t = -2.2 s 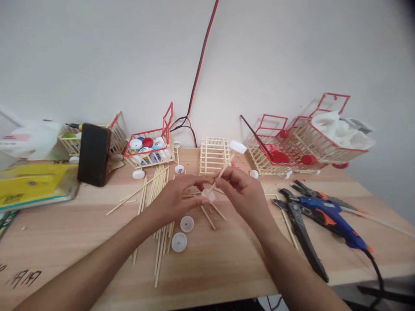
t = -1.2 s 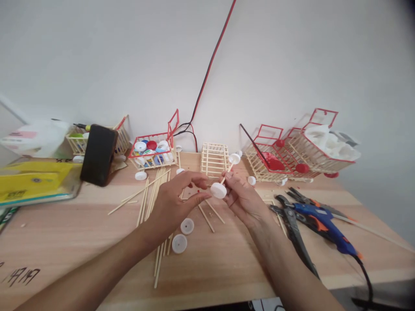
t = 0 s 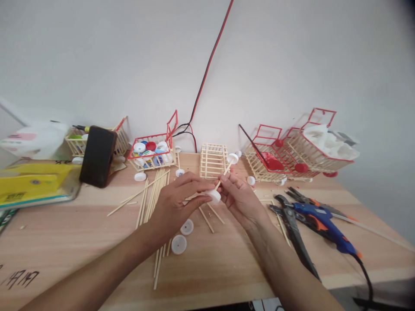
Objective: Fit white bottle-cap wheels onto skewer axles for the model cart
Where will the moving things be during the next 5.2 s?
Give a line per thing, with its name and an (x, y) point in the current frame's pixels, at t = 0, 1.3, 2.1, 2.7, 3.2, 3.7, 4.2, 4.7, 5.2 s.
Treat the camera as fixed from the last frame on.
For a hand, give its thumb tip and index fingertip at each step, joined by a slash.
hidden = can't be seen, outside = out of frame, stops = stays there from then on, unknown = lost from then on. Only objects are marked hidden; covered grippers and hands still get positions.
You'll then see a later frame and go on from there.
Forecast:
skewer axle with two white bottle-cap wheels: (224, 176) (232, 174) (221, 182) (216, 185) stops
left hand: (210, 197)/(217, 188) (210, 209)/(212, 192) (211, 206)/(213, 195) (210, 206)/(212, 195) (210, 206)/(212, 197) (211, 205)/(212, 197) (212, 211)/(215, 192) (210, 207)/(209, 201) (210, 207)/(209, 202)
right hand: (222, 177)/(221, 183) (225, 179)/(225, 183) (216, 189)/(213, 192) (213, 192)/(210, 195) stops

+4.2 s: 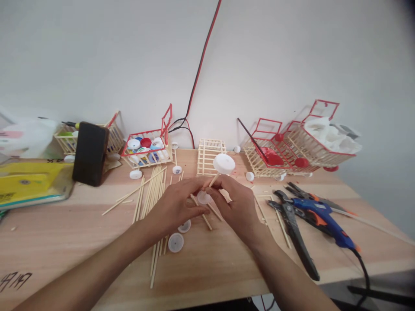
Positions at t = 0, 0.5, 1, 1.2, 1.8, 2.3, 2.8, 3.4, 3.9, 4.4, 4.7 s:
left hand: (209, 209)/(212, 189) (207, 204)/(206, 199) (206, 205)/(206, 200) (206, 205)/(207, 197) (205, 206)/(208, 196) (205, 207)/(206, 200) (202, 203)/(204, 195) (200, 203)/(205, 194) (200, 203)/(205, 195) (204, 203)/(210, 188) (205, 203)/(209, 190)

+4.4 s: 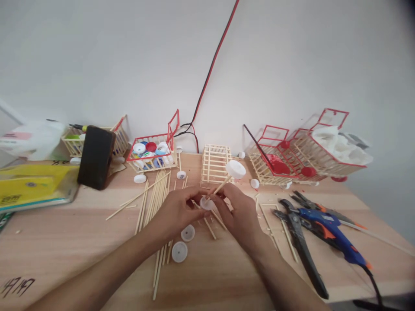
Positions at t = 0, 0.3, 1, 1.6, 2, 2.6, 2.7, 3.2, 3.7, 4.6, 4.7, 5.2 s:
skewer axle with two white bottle-cap wheels: (220, 187) (220, 188) (219, 186) (231, 179) (228, 181) (226, 182) (225, 183) (229, 181) (228, 182) (224, 187) (223, 187) (218, 189)
left hand: (210, 212)/(216, 196) (211, 213)/(215, 199) (213, 215)/(215, 197) (214, 209)/(213, 196) (217, 209)/(215, 199) (218, 213)/(216, 206) (218, 213)/(217, 208) (217, 213)/(222, 202) (214, 217)/(222, 213) (219, 219)/(221, 203) (219, 218)/(221, 204) (216, 220)/(218, 208)
right hand: (214, 197)/(211, 198) (213, 197)/(210, 200) (215, 196)/(212, 200) (228, 180)/(228, 193) (224, 183)/(224, 195) (221, 187)/(222, 196) (220, 188)/(221, 196) (222, 186)/(227, 195) (220, 189)/(224, 199) (218, 198)/(219, 205) (217, 198)/(219, 205) (213, 199)/(216, 206)

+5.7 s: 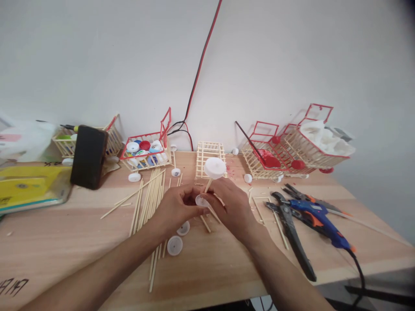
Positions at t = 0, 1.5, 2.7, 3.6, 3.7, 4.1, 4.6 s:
skewer axle with two white bottle-cap wheels: (209, 184) (204, 186) (206, 183) (209, 181) (205, 183) (205, 178) (186, 163)
left hand: (210, 212)/(206, 202) (207, 208)/(204, 201) (207, 211)/(206, 201) (200, 185)/(206, 183) (203, 185)/(208, 184) (209, 177)/(206, 187) (190, 163)/(190, 165)
right hand: (205, 192)/(208, 201) (201, 195)/(203, 200) (203, 193)/(207, 201) (207, 189)/(203, 200) (206, 192)/(202, 203) (219, 180)/(205, 193) (219, 173)/(202, 185)

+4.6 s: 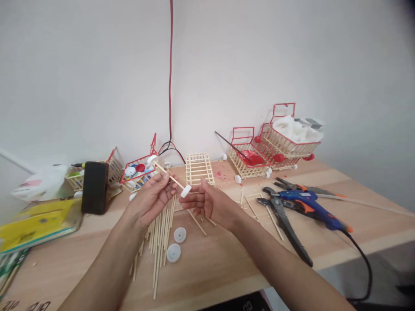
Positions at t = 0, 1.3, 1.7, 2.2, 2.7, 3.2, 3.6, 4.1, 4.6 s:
skewer axle with two white bottle-cap wheels: (169, 176) (182, 185) (182, 184) (185, 187) (184, 187) (182, 187) (183, 188) (185, 188) (174, 180)
left hand: (173, 176)/(174, 177) (183, 189)/(187, 196) (182, 189)/(186, 196) (185, 192)/(187, 199) (184, 191)/(187, 197) (183, 190)/(186, 196) (183, 192)/(186, 198) (182, 193)/(186, 198) (176, 188)/(178, 195)
right hand: (201, 179)/(186, 191) (189, 193)/(182, 201) (189, 192)/(182, 202) (188, 194)/(184, 203) (188, 195)/(184, 203) (189, 194)/(184, 205) (188, 194)/(184, 204) (186, 197)/(183, 204) (194, 188)/(182, 200)

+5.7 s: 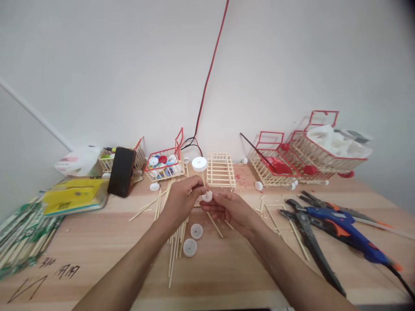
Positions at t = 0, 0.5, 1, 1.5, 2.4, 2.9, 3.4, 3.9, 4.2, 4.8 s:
skewer axle with two white bottle-cap wheels: (204, 180) (186, 169) (198, 175) (206, 183) (221, 197) (233, 213) (235, 213) (236, 215) (238, 218) (239, 223)
blue hot glue gun: (344, 229) (344, 229) (344, 229) (344, 229) (344, 229) (342, 222) (343, 222) (357, 224) outside (347, 244)
left hand: (206, 187)/(205, 194) (195, 174)/(191, 179) (203, 182)/(200, 187) (210, 191)/(207, 194) (226, 207)/(226, 210) (237, 222)/(236, 227) (239, 222)/(238, 227) (238, 224)/(237, 228) (240, 226)/(239, 232) (240, 229)/(240, 236)
right hand: (211, 192)/(205, 199) (213, 190)/(207, 194) (216, 188)/(204, 192) (214, 191)/(206, 200) (254, 173)/(242, 176) (353, 227)/(348, 232) (354, 229)/(358, 237) (354, 227)/(362, 240) (413, 231)/(394, 233) (360, 256)/(328, 235)

